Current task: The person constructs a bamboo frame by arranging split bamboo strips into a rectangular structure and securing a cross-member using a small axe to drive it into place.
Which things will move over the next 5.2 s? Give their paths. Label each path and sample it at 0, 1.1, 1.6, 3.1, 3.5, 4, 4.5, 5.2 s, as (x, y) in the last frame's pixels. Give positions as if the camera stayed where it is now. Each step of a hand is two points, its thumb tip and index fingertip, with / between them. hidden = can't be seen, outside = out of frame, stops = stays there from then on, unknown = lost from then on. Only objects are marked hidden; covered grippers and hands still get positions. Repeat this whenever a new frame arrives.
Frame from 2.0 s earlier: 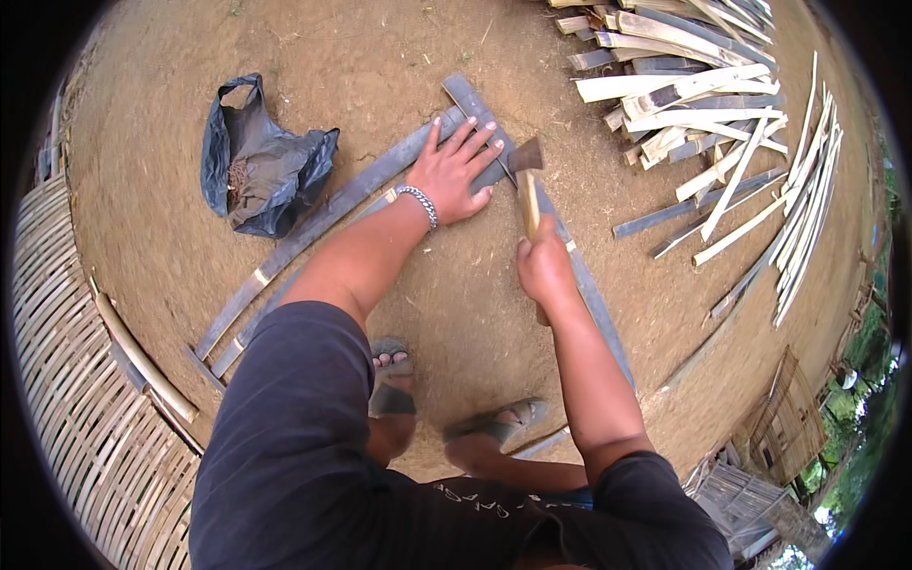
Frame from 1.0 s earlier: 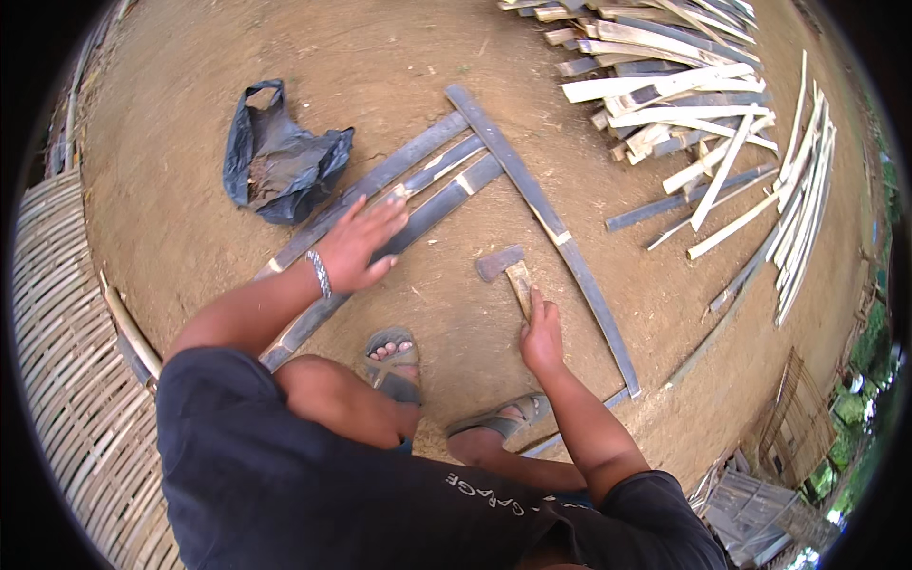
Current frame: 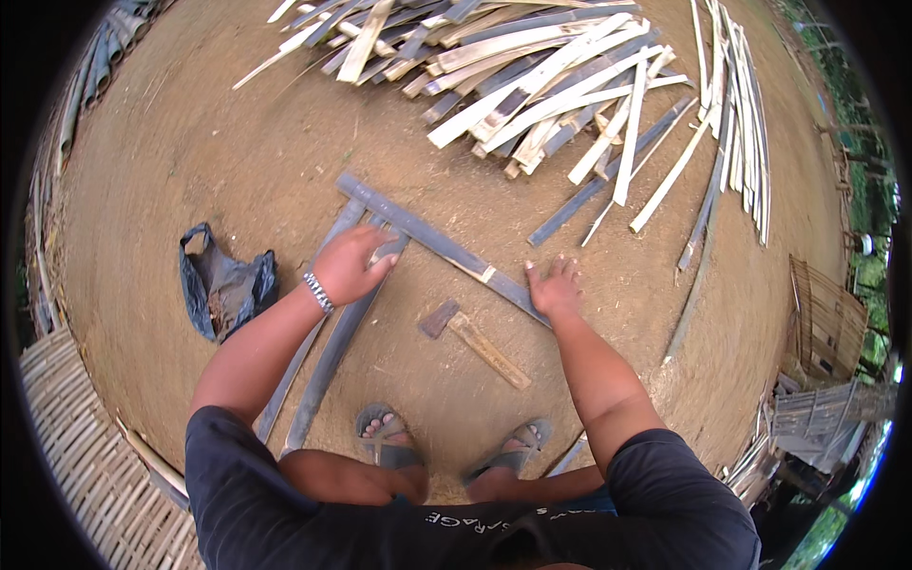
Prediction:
dark split bamboo slat: (542, 77) (589, 78) (608, 95) (596, 88) (430, 77) (146, 309) (363, 420) (351, 405)
left hand: (389, 260)/(390, 241) (529, 173)/(514, 139) (520, 208)/(550, 180) (503, 205)/(481, 193) (330, 365)/(303, 356) (365, 425)/(347, 405) (344, 469)/(316, 452) (341, 419)/(330, 409)
right hand: (528, 264)/(563, 255) (509, 282)/(551, 259) (511, 279)/(554, 260) (509, 282)/(550, 257) (511, 258)/(552, 239) (283, 399)/(256, 356) (394, 386)/(366, 388) (431, 318)/(401, 293)

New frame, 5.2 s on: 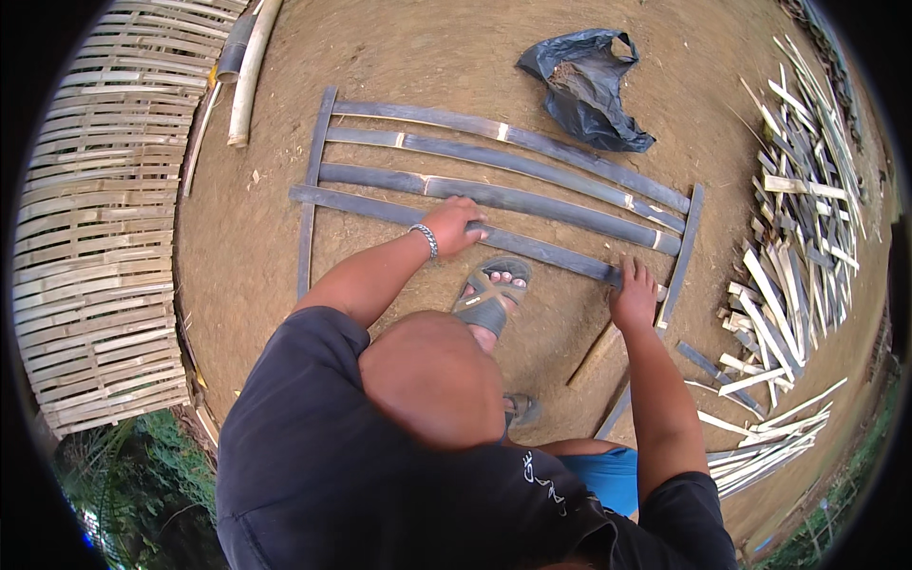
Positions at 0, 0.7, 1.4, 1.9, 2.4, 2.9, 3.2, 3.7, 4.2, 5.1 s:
left hand: (476, 231)/(479, 214) (408, 164)/(368, 157) (421, 150)/(378, 143) (424, 201)/(409, 168) (417, 198)/(415, 170) (412, 191)/(417, 168) (413, 186)/(419, 162) (414, 180)/(420, 155) (414, 176)/(421, 152) (446, 233)/(472, 220)
right hand: (614, 290)/(624, 257) (635, 294)/(666, 282) (632, 306)/(662, 295) (630, 309)/(661, 296) (632, 315)/(667, 304) (623, 313)/(664, 303) (623, 311)/(663, 303) unknown

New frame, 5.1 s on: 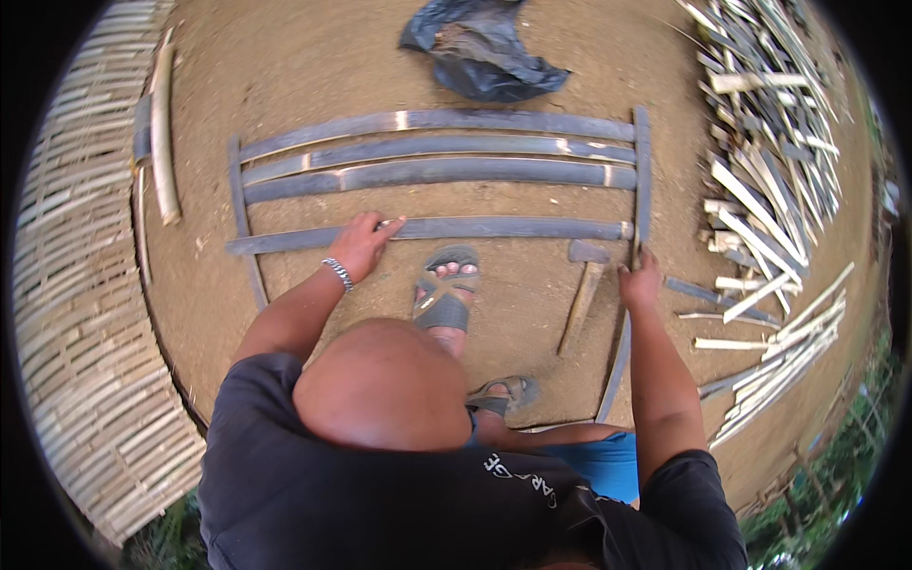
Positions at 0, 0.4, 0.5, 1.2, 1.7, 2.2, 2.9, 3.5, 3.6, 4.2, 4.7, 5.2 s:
dark split bamboo slat: (430, 228) (447, 221) (443, 218) (446, 214) (439, 215) (438, 207) (432, 201) (429, 204) (429, 205) (521, 207) (511, 195) (510, 189)
dark bamboo cross-member strip: (641, 249) (648, 257) (646, 255) (640, 259) (643, 259) (642, 258) (641, 262) (644, 262) (644, 263) (658, 252) (671, 239) (671, 232)
left hand: (383, 242)/(403, 221) (399, 231)/(422, 209) (394, 229)/(417, 207) (432, 228)/(445, 206) (417, 227)/(428, 201) (414, 220)/(426, 194) (389, 218)/(414, 196) (372, 221)/(389, 194) (375, 221)/(387, 193) (513, 220)/(532, 201) (580, 224)/(590, 202) (578, 217)/(583, 196)
right hand: (624, 271)/(646, 244) (641, 278)/(650, 248) (639, 277)/(649, 247) (639, 272)/(655, 244) (640, 272)/(656, 245) (641, 276)/(657, 245) (641, 284)/(657, 251) (640, 283)/(652, 251) (637, 283)/(649, 252) (623, 245)/(641, 239) (621, 225)/(634, 227) (620, 216)/(635, 216)

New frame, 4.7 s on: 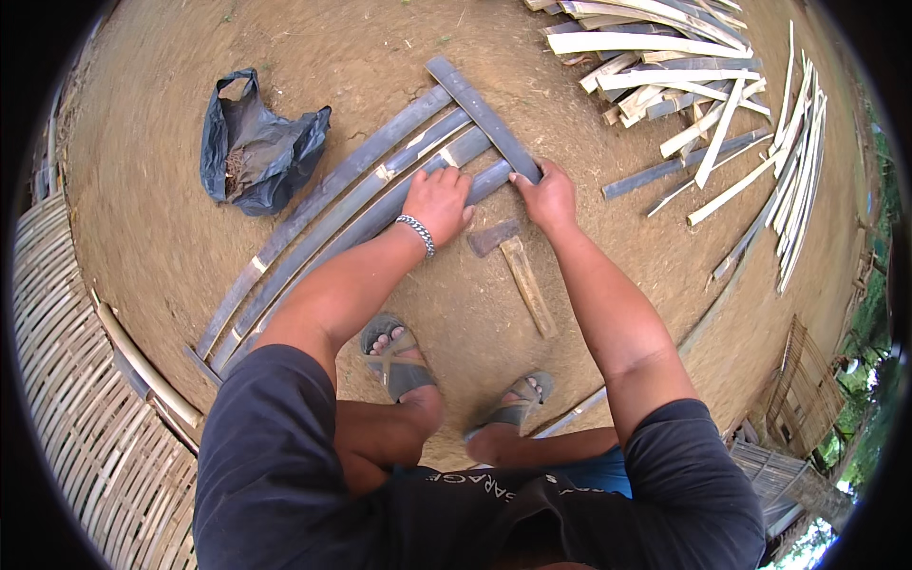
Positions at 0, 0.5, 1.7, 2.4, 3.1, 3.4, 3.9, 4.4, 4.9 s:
dark split bamboo slat: (399, 228) (394, 225) (325, 296) (350, 276) (351, 273) (351, 272) (352, 270) (352, 272) (311, 307)
dark bamboo cross-member strip: (536, 178) (526, 172) (521, 163) (518, 175) (516, 178) (516, 178) (515, 180) (517, 182) (535, 206)
left hand: (469, 211)/(464, 181) (460, 208)/(451, 184) (457, 204)/(444, 180) (453, 204)/(442, 179) (452, 204)/(440, 179) (452, 205)/(440, 179) (451, 206)/(440, 179) (450, 212)/(441, 182) (482, 183)/(483, 136)
right hand: (512, 177)/(531, 164) (504, 170)/(524, 154) (492, 166)/(526, 143) (487, 171)/(517, 149) (486, 172)/(515, 150) stops

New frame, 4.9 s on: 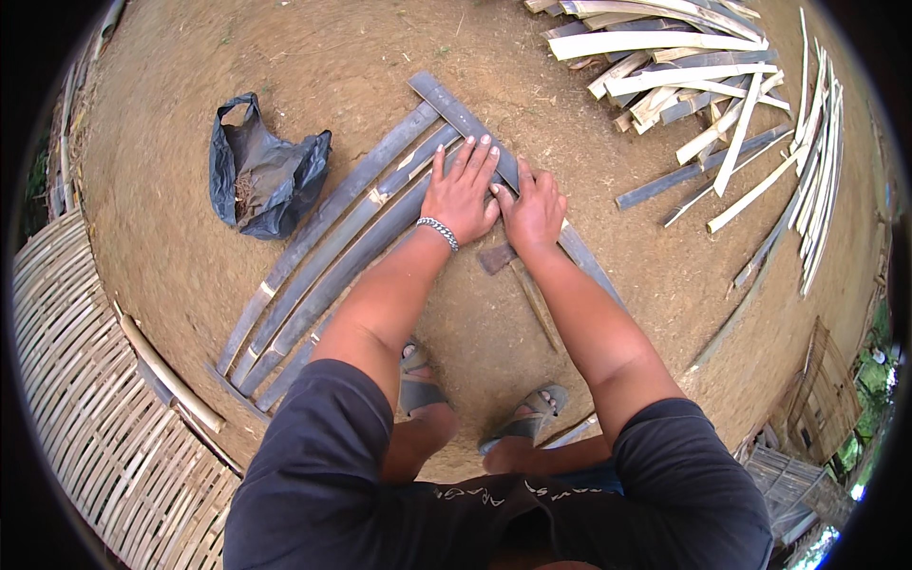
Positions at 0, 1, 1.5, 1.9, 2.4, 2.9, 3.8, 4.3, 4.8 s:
dark split bamboo slat: (322, 331) (360, 292) (378, 276) (372, 280) (367, 287) (363, 291) (360, 294) (359, 302) (358, 303)
left hand: (493, 198)/(491, 150) (483, 200)/(483, 154) (457, 225)/(438, 199) (459, 220)/(438, 198) (459, 220)/(440, 198) (463, 218)/(441, 193) (490, 188)/(480, 182) (425, 249)/(414, 221) (429, 248)/(414, 221)

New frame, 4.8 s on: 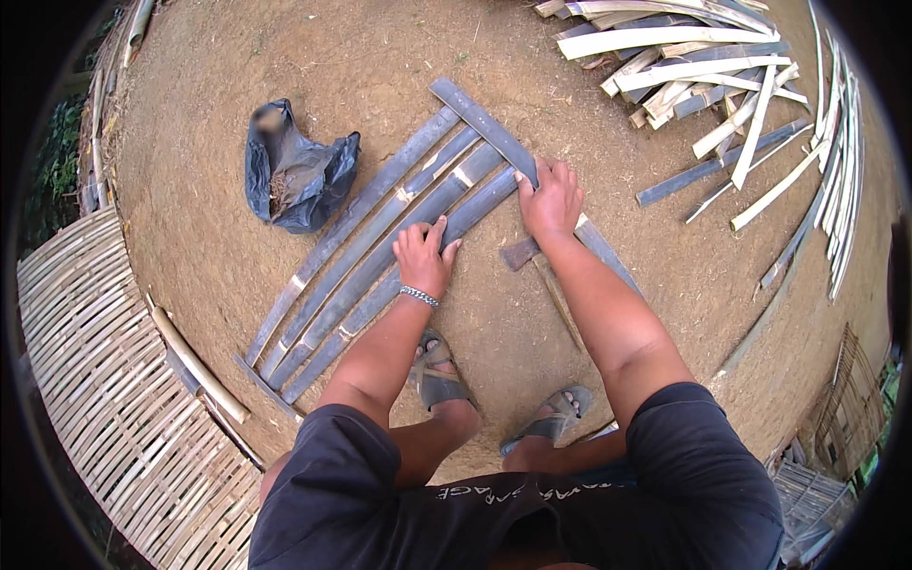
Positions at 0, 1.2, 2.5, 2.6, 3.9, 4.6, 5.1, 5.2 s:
dark split bamboo slat: (383, 292) (401, 278) stops
dark bamboo cross-member strip: (579, 221) (551, 176) (549, 181) (549, 182) (549, 181) (549, 189) stops
left hand: (456, 245)/(441, 219) (533, 180)/(526, 145) (270, 181)/(275, 175) (270, 182)/(273, 176) (259, 195)/(253, 182) (260, 192)/(250, 184) (235, 177)/(233, 178) (262, 149)/(260, 150)
right hand: (521, 179)/(538, 159) (550, 184)/(555, 161) (549, 182)/(548, 156) (548, 183)/(548, 156) (545, 182)/(548, 156) (540, 181)/(545, 158) stops

